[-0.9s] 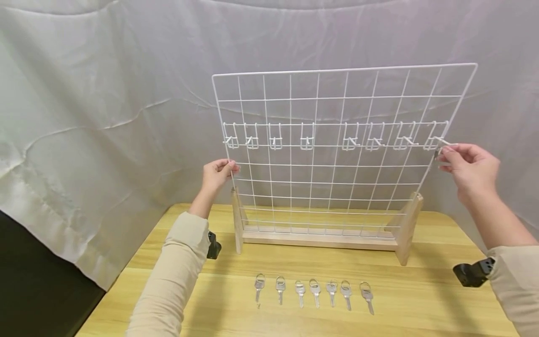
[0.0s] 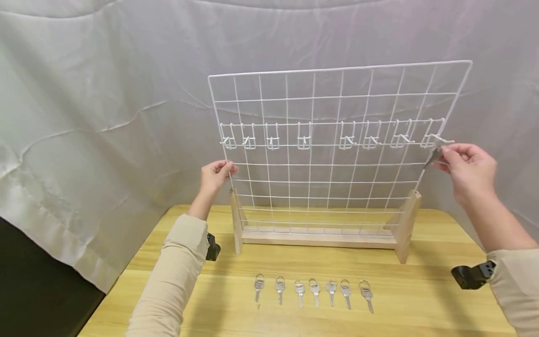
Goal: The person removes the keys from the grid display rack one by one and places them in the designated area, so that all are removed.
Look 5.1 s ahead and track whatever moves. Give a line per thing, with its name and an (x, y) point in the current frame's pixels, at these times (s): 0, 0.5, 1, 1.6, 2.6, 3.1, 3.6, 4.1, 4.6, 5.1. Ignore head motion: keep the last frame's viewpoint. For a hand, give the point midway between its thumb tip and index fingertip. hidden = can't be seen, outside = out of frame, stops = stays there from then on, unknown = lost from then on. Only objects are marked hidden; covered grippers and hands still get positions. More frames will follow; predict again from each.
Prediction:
silver key with ring: (435, 155) (437, 154) (445, 158) (417, 202) (391, 278) (388, 295) stops
left hand: (234, 163) (234, 163) (234, 164) (233, 163) (234, 163) (234, 162) (234, 163) (234, 166) (231, 169) (230, 175)
right hand: (444, 148) (449, 147) (457, 151) (428, 198) (399, 274) (394, 287) (393, 289) (393, 290) (392, 290) (400, 266)

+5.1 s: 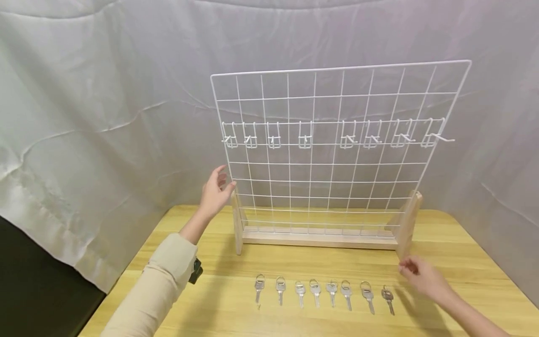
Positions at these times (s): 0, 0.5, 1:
left hand: (231, 174) (236, 212) (243, 243)
right hand: (401, 266) (421, 221) (416, 248)

